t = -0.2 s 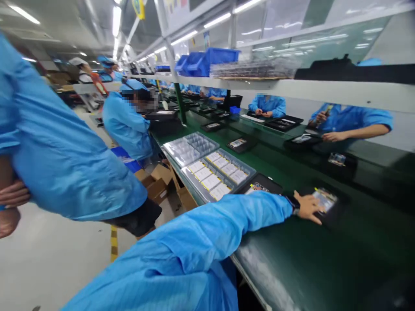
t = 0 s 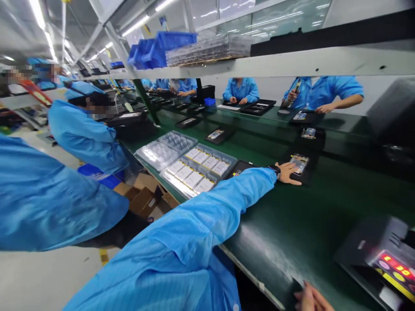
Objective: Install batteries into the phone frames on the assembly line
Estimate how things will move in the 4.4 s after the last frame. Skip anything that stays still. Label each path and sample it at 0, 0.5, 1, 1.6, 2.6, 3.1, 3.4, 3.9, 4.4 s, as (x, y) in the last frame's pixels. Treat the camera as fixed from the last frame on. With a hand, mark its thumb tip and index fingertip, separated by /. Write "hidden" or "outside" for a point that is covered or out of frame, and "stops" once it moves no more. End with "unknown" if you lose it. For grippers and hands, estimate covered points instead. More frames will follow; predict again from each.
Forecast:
phone frame with battery: (298, 164) (266, 151) stops
black tray: (299, 166) (266, 153) stops
black tray: hidden hidden hidden hidden hidden hidden outside (268, 242) (273, 237)
phone frame with blue strips: hidden hidden hidden hidden hidden hidden outside (281, 246) (281, 244)
left hand: (300, 184)/(297, 168) (279, 172)/(278, 163) (213, 201)/(216, 206) (219, 210)/(219, 215) (285, 224)/(279, 227) (286, 227)/(283, 232) (243, 197)/(245, 196) (193, 184)/(190, 182) (196, 181)/(188, 183)

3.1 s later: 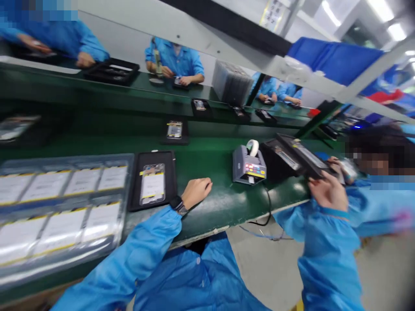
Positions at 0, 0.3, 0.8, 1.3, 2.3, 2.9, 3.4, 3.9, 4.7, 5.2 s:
black tray: (305, 155) (273, 172) (211, 205) (211, 198) (204, 201) (210, 198) (202, 197) stops
phone frame with blue strips: (309, 155) (275, 171) (218, 198) (214, 197) (208, 201) (210, 200) (209, 201) (208, 201) (208, 193) (209, 188)
white battery with yellow edges: hidden hidden hidden hidden (99, 214) (210, 202) (209, 203) (208, 203) hidden hidden
left hand: (211, 183)/(211, 188) (172, 189)/(173, 186) (73, 233)/(62, 235) (78, 223)/(55, 239) (101, 206)/(85, 193) (207, 201)/(205, 188) (208, 200)/(198, 191) (201, 199)/(196, 193) unknown

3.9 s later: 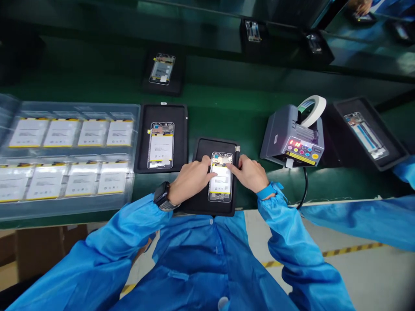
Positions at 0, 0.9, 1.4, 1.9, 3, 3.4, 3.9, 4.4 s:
phone frame with blue strips: (221, 177) (223, 169) (224, 163) (223, 158) (218, 153) (219, 154) (216, 158) (214, 160)
white battery with yellow edges: (220, 180) hidden hidden (222, 162) (216, 159) (217, 160) (215, 163) (213, 166)

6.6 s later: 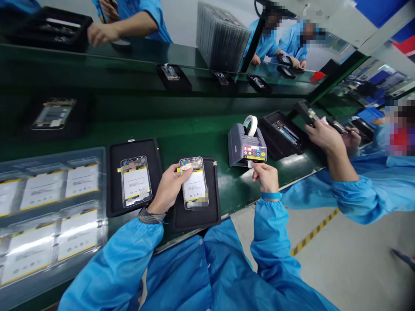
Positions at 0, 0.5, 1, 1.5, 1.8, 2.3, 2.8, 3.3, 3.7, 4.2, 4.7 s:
small piece of white tape: (250, 165) (251, 166) (207, 193) (202, 192) (201, 192) (203, 190) (200, 191) (201, 192) hidden hidden hidden
left hand: (195, 169)/(188, 166) (194, 169)/(194, 166) (194, 168)/(192, 166) (192, 168)/(190, 166) (191, 167)/(189, 166) (191, 167)/(188, 166) (190, 167)/(188, 165) (191, 167)/(189, 165) (190, 166)/(188, 164) (197, 169)/(201, 172) (195, 178)/(189, 160)
right hand: (251, 162)/(254, 169) (252, 165)/(255, 169) (209, 194)/(211, 196) (201, 193)/(204, 196) (201, 193)/(205, 195) (204, 190)/(207, 193) (201, 192)/(204, 194) (201, 191)/(212, 178) (197, 186)/(200, 185) (199, 197)/(206, 193) (207, 220)/(218, 185)

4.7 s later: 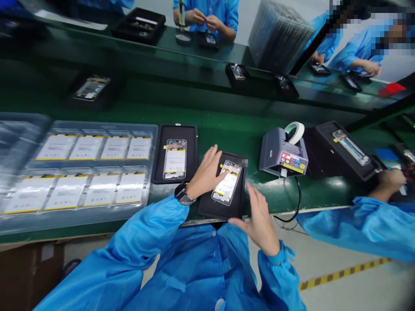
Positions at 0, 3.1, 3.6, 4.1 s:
black tray: (223, 186) (214, 112) stops
phone frame with blue strips: (227, 181) (215, 109) stops
black tray: (346, 149) hidden hidden (261, 186)
phone frame with blue strips: (351, 148) hidden hidden (267, 180)
left hand: (225, 171)/(222, 152) (225, 181)/(227, 172) (205, 187)/(205, 180) (128, 187)/(117, 188)

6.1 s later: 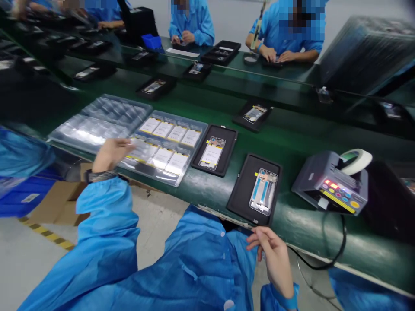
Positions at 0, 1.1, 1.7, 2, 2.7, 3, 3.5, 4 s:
phone frame with blue strips: (263, 191) (262, 189) (264, 186) (268, 182) (266, 183) (266, 183) (267, 185) (262, 185)
white battery with yellow edges: (137, 150) (273, 200) (276, 201) (276, 189) (265, 186) (265, 186) (265, 187) (260, 187)
left hand: (134, 144)/(128, 146) (262, 187)/(258, 190) (267, 184)/(259, 182) (267, 180)/(260, 176) (264, 182)/(259, 178) (265, 184)/(259, 179) (265, 182)/(260, 179) (265, 186)/(264, 181)
right hand: (257, 230)/(251, 232) (281, 206)/(279, 206) (284, 206)/(281, 208) (284, 194)/(282, 198) (272, 188)/(272, 195) (272, 188)/(274, 195) (267, 193)/(272, 189) (263, 191)/(268, 189)

